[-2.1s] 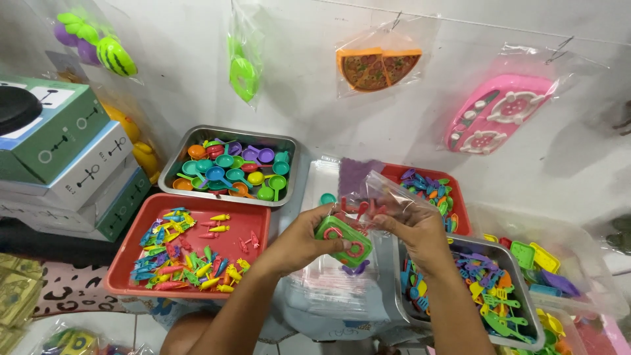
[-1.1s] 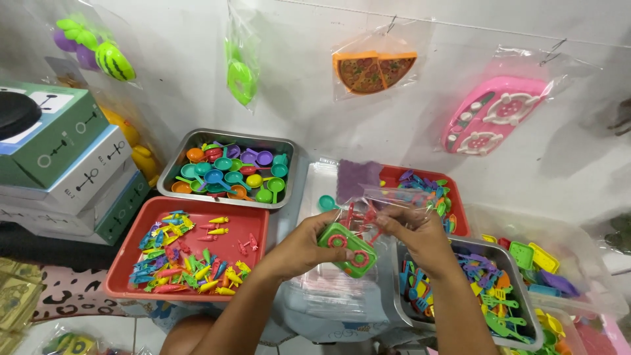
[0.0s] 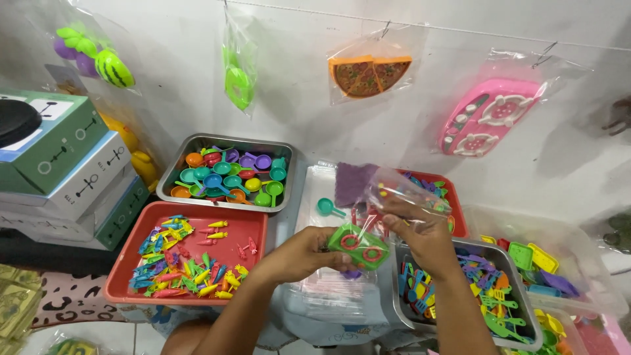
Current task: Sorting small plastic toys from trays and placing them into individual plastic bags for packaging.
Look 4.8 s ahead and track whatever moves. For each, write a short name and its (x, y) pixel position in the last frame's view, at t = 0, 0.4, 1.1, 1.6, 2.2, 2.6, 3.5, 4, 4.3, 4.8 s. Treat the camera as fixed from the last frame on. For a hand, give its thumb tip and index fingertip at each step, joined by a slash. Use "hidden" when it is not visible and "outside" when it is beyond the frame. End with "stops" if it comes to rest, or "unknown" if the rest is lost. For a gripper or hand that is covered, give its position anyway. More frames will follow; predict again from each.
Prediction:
green toy stove with red burners: (359, 247) (356, 242) (357, 243) (355, 238) (353, 237) (349, 242) (353, 237) (356, 245) (335, 259) (310, 257)
clear plastic bag: (386, 211) (389, 209) (387, 215) (388, 207) (386, 214) (382, 217) (367, 220) (367, 219) (343, 228) (323, 217)
left hand: (347, 261)/(357, 246) (346, 256)/(355, 243) (349, 257)/(356, 247) (347, 253)/(355, 241) (342, 250)/(351, 236) (345, 256)/(354, 230) unknown
right hand: (385, 217)/(381, 209) (406, 209)/(396, 202) (380, 217)/(377, 214) (387, 214)/(383, 205) (384, 220)/(383, 209) (382, 216)/(380, 208) (366, 215)/(365, 212) (374, 214)/(369, 215) (350, 228)/(346, 228) (328, 257)/(324, 238)

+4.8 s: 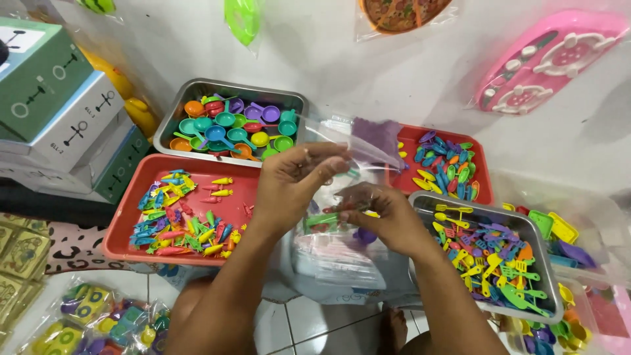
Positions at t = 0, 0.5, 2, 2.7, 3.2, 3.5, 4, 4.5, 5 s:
green toy stove with red burners: (325, 221) (253, 162) (351, 240) (355, 241) (359, 242) (364, 244) (373, 254) (360, 302) (345, 285)
clear plastic bag: (341, 177) (230, 128) (374, 183) (376, 201) (383, 204) (378, 217) (383, 222) (369, 239) (357, 234)
purple toy pot: (366, 235) (366, 235) (460, 208) (493, 165) (468, 163) (448, 159) (469, 159) (473, 160) (417, 164)
left hand: (340, 160)/(341, 150) (225, 120)/(231, 111) (375, 182)/(378, 172) (379, 173)/(382, 160) (395, 193)/(394, 178) (400, 203)/(405, 177) (402, 194)/(412, 176) (389, 191)/(398, 177) (386, 189)/(390, 172)
right hand: (344, 220)/(340, 200) (384, 179)/(384, 161) (460, 197)/(454, 194) (495, 154)/(506, 149) (480, 169)/(486, 143) (460, 170)/(474, 156) (482, 173)/(498, 160) (492, 169)/(506, 156) (425, 171)/(427, 157)

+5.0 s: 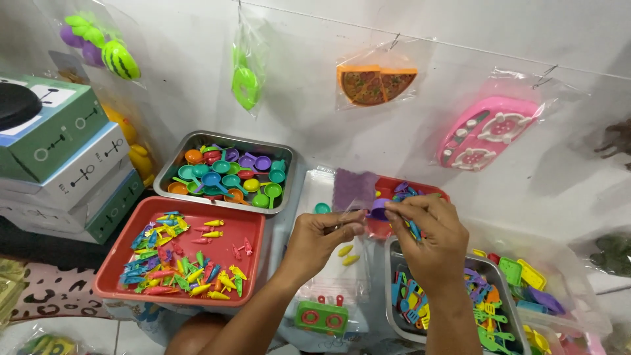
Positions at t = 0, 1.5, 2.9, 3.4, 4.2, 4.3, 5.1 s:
green toy stove with red burners: (321, 318) (320, 305) (295, 253) (293, 255) (305, 265) (304, 266) (319, 258)
clear plastic bag: (333, 269) (328, 255) (323, 209) (328, 208) (348, 201) (348, 201) (333, 200)
purple toy pot: (381, 209) (315, 269) (293, 225) (291, 226) (306, 237) (305, 238) (311, 226)
teal toy frying pan: (322, 208) (322, 208) (313, 210) (374, 171) (337, 190) (327, 197) (322, 236)
left hand: (359, 230)/(362, 216) (318, 199)/(331, 191) (307, 244)/(312, 209) (304, 242)/(311, 209) (314, 253)/(325, 225) (314, 252)/(325, 225) (320, 235)/(323, 209)
right hand: (388, 215)/(389, 204) (357, 228)/(356, 223) (332, 220)/(337, 215) (405, 185)/(406, 179) (380, 171)/(380, 168) (373, 168)/(370, 164) (347, 231)/(344, 223)

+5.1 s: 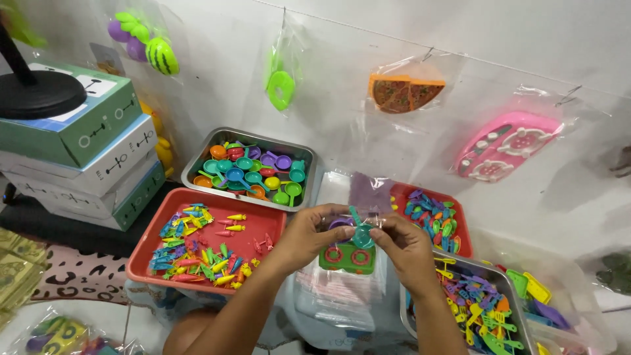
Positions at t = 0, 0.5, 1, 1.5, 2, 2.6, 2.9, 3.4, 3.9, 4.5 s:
green toy stove with red burners: (347, 256) (343, 234) (285, 201) (296, 212) (318, 223) (335, 236) (335, 239) (333, 240) (360, 261) (355, 263)
clear plastic bag: (363, 202) (366, 178) (281, 144) (299, 148) (341, 161) (358, 171) (360, 174) (360, 177) (402, 218) (397, 220)
purple toy pot: (340, 226) (335, 210) (271, 180) (285, 188) (311, 200) (330, 210) (330, 212) (329, 214) (358, 238) (354, 243)
teal toy frying pan: (362, 235) (359, 218) (293, 178) (306, 190) (332, 204) (351, 216) (352, 221) (351, 222) (379, 251) (372, 258)
pair of small yellow toy vegetables: (362, 256) (362, 256) (361, 256) (360, 255) (358, 255) (360, 261) (360, 264) (364, 254) (465, 199) (430, 195)
pair of small purple toy carrots: hidden (314, 247) (314, 247) (309, 244) (334, 263) stops
left hand: (351, 234)/(353, 210) (347, 218)/(349, 199) (280, 179)/(279, 163) (298, 187)/(298, 170) (324, 201)/(326, 185) (344, 214)/(347, 197) (344, 217)/(347, 199) (341, 219)/(345, 202) (367, 250)/(376, 234) (363, 256)/(375, 242)
right hand: (374, 232)/(371, 224) (394, 225)/(390, 210) (331, 256)/(329, 238) (316, 245)/(314, 242) (366, 257)/(357, 242) (364, 264)/(359, 254) (363, 265)/(357, 256) (368, 262)/(369, 252) (475, 215)/(489, 198) (447, 203)/(446, 188)

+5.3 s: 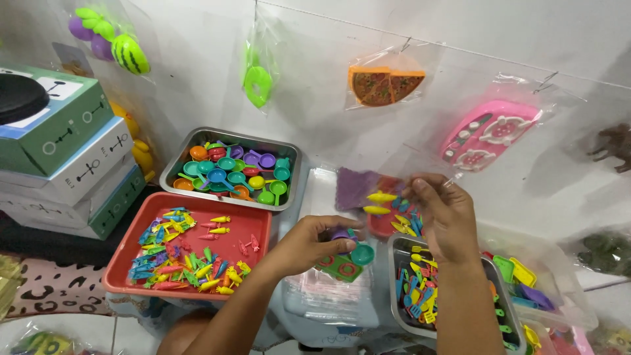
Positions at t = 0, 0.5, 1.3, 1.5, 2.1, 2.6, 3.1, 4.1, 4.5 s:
green toy stove with red burners: (338, 266) (336, 254) (335, 244) (325, 230) (313, 224) (314, 233) (337, 258) (336, 262) (336, 252)
clear plastic bag: (380, 212) (368, 195) (360, 180) (349, 165) (335, 155) (344, 162) (380, 198) (374, 204) (364, 188)
purple toy pot: (342, 237) (335, 228) (327, 219) (317, 207) (305, 200) (309, 210) (335, 236) (336, 236) (335, 225)
teal toy frying pan: (362, 253) (359, 237) (351, 229) (341, 212) (329, 205) (333, 214) (357, 251) (360, 252) (359, 235)
pair of small yellow toy vegetables: (379, 203) (358, 217) (345, 209) (335, 193) (321, 186) (328, 196) (357, 233) (359, 232) (353, 213)
pair of small purple toy carrots: (323, 262) (323, 262) (323, 262) (323, 262) (320, 253) (404, 235) (440, 153) (382, 211) (359, 232)
left hand: (352, 250)/(360, 230) (346, 236)/(350, 212) (337, 225)/(338, 200) (329, 211)/(328, 186) (317, 202)/(315, 181) (320, 212)/(324, 190) (346, 247)/(353, 228) (347, 243)/(355, 225) (345, 228)/(347, 202)
right hand: (422, 185)/(417, 179) (378, 213)/(376, 202) (376, 216)/(369, 204) (355, 236)/(352, 226) (322, 262)/(319, 255) (413, 241)/(416, 223) (437, 162)/(447, 141) (414, 170)/(408, 151) (372, 217)/(370, 198)

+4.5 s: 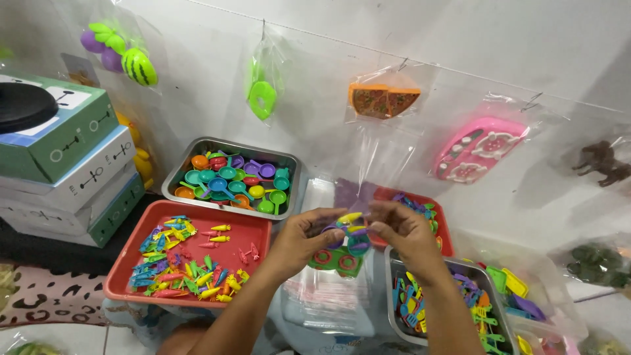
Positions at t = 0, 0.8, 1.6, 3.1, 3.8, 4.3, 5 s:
green toy stove with red burners: (335, 259) (351, 263) (349, 256) (382, 275) (373, 271) hidden hidden
clear plastic bag: (363, 197) (357, 231) (357, 227) (381, 256) (373, 249) (369, 223) (375, 224)
purple toy pot: (334, 234) (344, 252) (343, 251) (369, 254) (359, 240) (355, 239) (362, 239)
teal toy frying pan: (358, 244) (365, 256) (363, 254) (392, 257) (381, 242) hidden hidden
pair of small yellow toy vegetables: (352, 222) (354, 243) (352, 242) hidden hidden hidden hidden
pair of small purple toy carrots: (359, 240) (371, 251) (370, 249) (400, 251) hidden hidden hidden
left hand: (345, 236)/(347, 211) (347, 230)/(353, 224) (345, 230)/(341, 212) (375, 272)/(374, 239) (375, 251)/(370, 231) (347, 228)/(364, 215) (350, 234)/(379, 233)
right hand: (371, 226)/(369, 207) (377, 240)/(372, 235) (383, 235)/(387, 221) (406, 228)/(406, 222) (379, 244)/(381, 228) (348, 255)/(357, 214) (361, 251)/(362, 218)

